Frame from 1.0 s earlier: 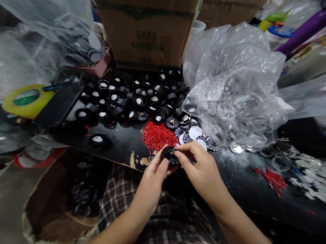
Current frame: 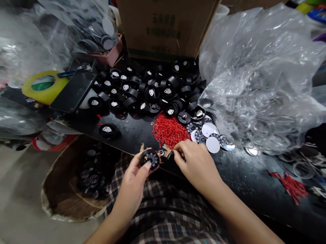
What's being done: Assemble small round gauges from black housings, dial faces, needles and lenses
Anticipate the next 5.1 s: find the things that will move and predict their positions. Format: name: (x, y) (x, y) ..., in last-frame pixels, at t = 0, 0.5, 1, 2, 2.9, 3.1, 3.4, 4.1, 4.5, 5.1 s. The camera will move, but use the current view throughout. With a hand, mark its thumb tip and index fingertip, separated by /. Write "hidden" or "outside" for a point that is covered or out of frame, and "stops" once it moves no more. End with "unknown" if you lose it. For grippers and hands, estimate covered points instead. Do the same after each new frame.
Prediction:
black round gauge housing: (150, 159) (140, 148) (161, 144) (174, 150) (179, 148) (181, 149) (181, 148) (186, 156) (184, 160) hidden
round printed dial face: (151, 160) (141, 149) (162, 144) hidden hidden (182, 149) (183, 149) hidden hidden hidden
small red needle: hidden hidden (173, 144) (177, 153) (182, 148) (183, 147) (183, 148) hidden hidden hidden
clear round lens: hidden hidden hidden hidden hidden hidden (244, 117) (187, 157) hidden hidden
left hand: (150, 159)/(151, 150) (140, 148)/(141, 141) (161, 144)/(163, 137) (177, 153)/(177, 144) (180, 153)/(177, 143) (178, 152)/(177, 140) (179, 150)/(177, 139) (190, 158)/(190, 141) (193, 167)/(193, 148) (99, 157)/(91, 142)
right hand: (177, 150)/(175, 153) (160, 143)/(162, 146) (175, 146)/(176, 146) (183, 154)/(185, 163) (189, 152)/(188, 155) (223, 125)/(219, 123) (240, 115)/(237, 112) (192, 137)/(189, 149) (186, 143)/(191, 158) (162, 160)/(162, 167)

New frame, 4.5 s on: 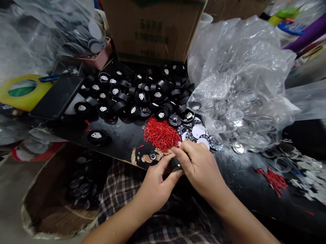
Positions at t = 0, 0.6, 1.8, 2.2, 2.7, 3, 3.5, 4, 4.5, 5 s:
black round gauge housing: (98, 137) (98, 137) (163, 158) (162, 149) (171, 155) (175, 160) (158, 167) (122, 160) (142, 148) (160, 150)
round printed dial face: hidden hidden (209, 143) (178, 147) (176, 159) (178, 162) (159, 168) (123, 161) (143, 148) (162, 152)
left hand: (183, 170)/(183, 152) (87, 166)/(79, 151) (156, 152)/(165, 149) (152, 146)/(164, 140) (169, 156)/(171, 144) (173, 158)/(176, 148) (159, 169)/(161, 156) (123, 159)/(125, 150) (144, 149)/(144, 138) (161, 156)/(161, 145)
right hand: (176, 147)/(181, 161) (153, 165)/(153, 172) (217, 142)/(212, 141) (180, 155)/(175, 143) (179, 152)/(176, 148) (182, 154)/(179, 156) (165, 163)/(160, 159) (142, 149)/(144, 150) (164, 156)/(163, 159) (167, 155)/(167, 161)

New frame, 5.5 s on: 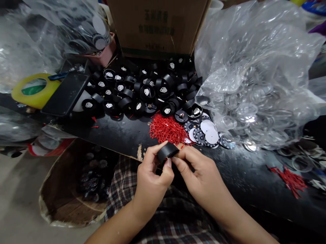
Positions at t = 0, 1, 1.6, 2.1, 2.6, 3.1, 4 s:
black round gauge housing: (167, 153) (166, 155) (170, 152) (175, 148) (183, 150) (181, 154) hidden
round printed dial face: hidden hidden (173, 153) (179, 152) (185, 151) (183, 156) hidden
small red needle: hidden hidden (172, 152) (179, 151) (186, 151) hidden hidden
clear round lens: hidden hidden hidden hidden (240, 123) (184, 156) hidden
left hand: (168, 158)/(168, 145) (167, 163)/(167, 145) (173, 156)/(173, 141) (173, 153)/(172, 143) (178, 149)/(179, 142) (184, 154)/(184, 141) (95, 145)/(86, 131)
right hand: (175, 157)/(175, 168) (176, 160)/(171, 169) (180, 157)/(177, 157) (185, 151)/(183, 155) (238, 124)/(234, 119) (188, 147)/(180, 145) (163, 159)/(160, 165)

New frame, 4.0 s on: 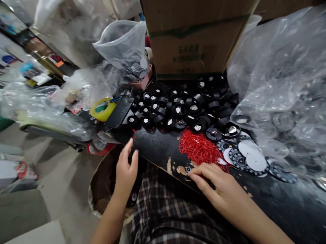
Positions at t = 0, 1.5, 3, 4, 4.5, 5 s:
black round gauge housing: (132, 121) (207, 177) (209, 183) (195, 159) (209, 168) (211, 168)
round printed dial face: hidden (262, 163) hidden (197, 159) (205, 164) (214, 169)
left hand: (136, 152)/(131, 140) (199, 165)/(205, 165) (209, 187)/(212, 172) (198, 161)/(194, 148) (213, 173)/(212, 163) (215, 172)/(214, 159)
right hand: (195, 175)/(192, 182) (260, 162)/(261, 160) (226, 183)/(222, 181) (218, 173)/(217, 176) (220, 175)/(220, 182) (220, 174)/(221, 179)

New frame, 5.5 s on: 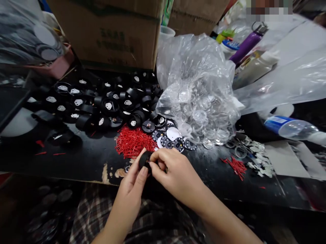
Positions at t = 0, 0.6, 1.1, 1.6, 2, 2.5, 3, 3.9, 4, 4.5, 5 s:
black round gauge housing: (146, 162) (152, 165) (155, 160) (153, 173) (103, 202) hidden hidden hidden hidden hidden hidden
black round gauge housing: (62, 138) (62, 138) (62, 138) (62, 138) (62, 138) (53, 145) (141, 173) (142, 168) (138, 171) (141, 168) (146, 171)
round printed dial face: (149, 164) (154, 165) (155, 160) hidden hidden hidden hidden hidden hidden hidden hidden
round printed dial face: hidden hidden hidden hidden hidden hidden hidden (161, 163) (158, 163) (144, 171) (148, 173)
small red needle: (149, 165) (154, 164) (155, 159) hidden hidden hidden hidden hidden hidden hidden hidden
clear round lens: hidden (193, 131) (160, 145) (155, 174) hidden hidden hidden hidden hidden hidden hidden
left hand: (146, 166)/(146, 154) (149, 164)/(152, 154) (145, 158)/(154, 154) (157, 174)/(156, 154) (102, 202)/(106, 183) (67, 140)/(47, 128) (133, 175)/(139, 163) (129, 167)/(142, 155) (126, 170)/(138, 157) (136, 169)/(141, 156) (143, 171)/(149, 159)
right hand: (153, 163)/(153, 168) (191, 133)/(189, 127) (165, 153)/(161, 148) (153, 150)/(155, 164) (143, 163)/(141, 171) (135, 179)/(137, 187) (150, 159)/(149, 160) (162, 163)/(158, 160) (155, 166)/(155, 161) (149, 163)/(146, 162) (150, 164)/(152, 164)

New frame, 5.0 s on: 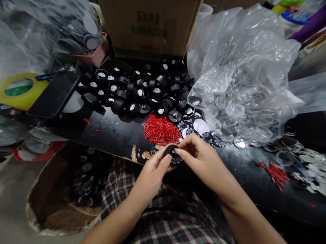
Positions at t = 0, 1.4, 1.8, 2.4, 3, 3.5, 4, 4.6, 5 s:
black round gauge housing: (173, 155) (159, 145) (163, 148) (164, 149) (173, 148) (176, 147) (171, 147) (180, 157) (147, 170)
round printed dial face: (175, 157) (161, 144) (163, 146) (167, 149) (175, 150) (176, 148) (172, 148) hidden hidden
small red needle: hidden (161, 149) (165, 150) (166, 149) (175, 149) (175, 147) hidden hidden hidden
clear round lens: hidden hidden hidden hidden hidden (224, 124) (174, 145) (182, 159) hidden
left hand: (171, 155)/(175, 145) (157, 147)/(157, 136) (166, 152)/(165, 140) (166, 151)/(165, 137) (169, 152)/(167, 139) (171, 146)/(174, 140) (170, 144)/(175, 139) (186, 163)/(185, 144) (142, 174)/(145, 159)
right hand: (177, 149)/(179, 150) (167, 151)/(167, 156) (171, 151)/(172, 158) (173, 151)/(169, 150) (191, 138)/(187, 141) (225, 124)/(221, 119) (180, 147)/(174, 143) (186, 135)/(185, 152) (159, 147)/(161, 158)

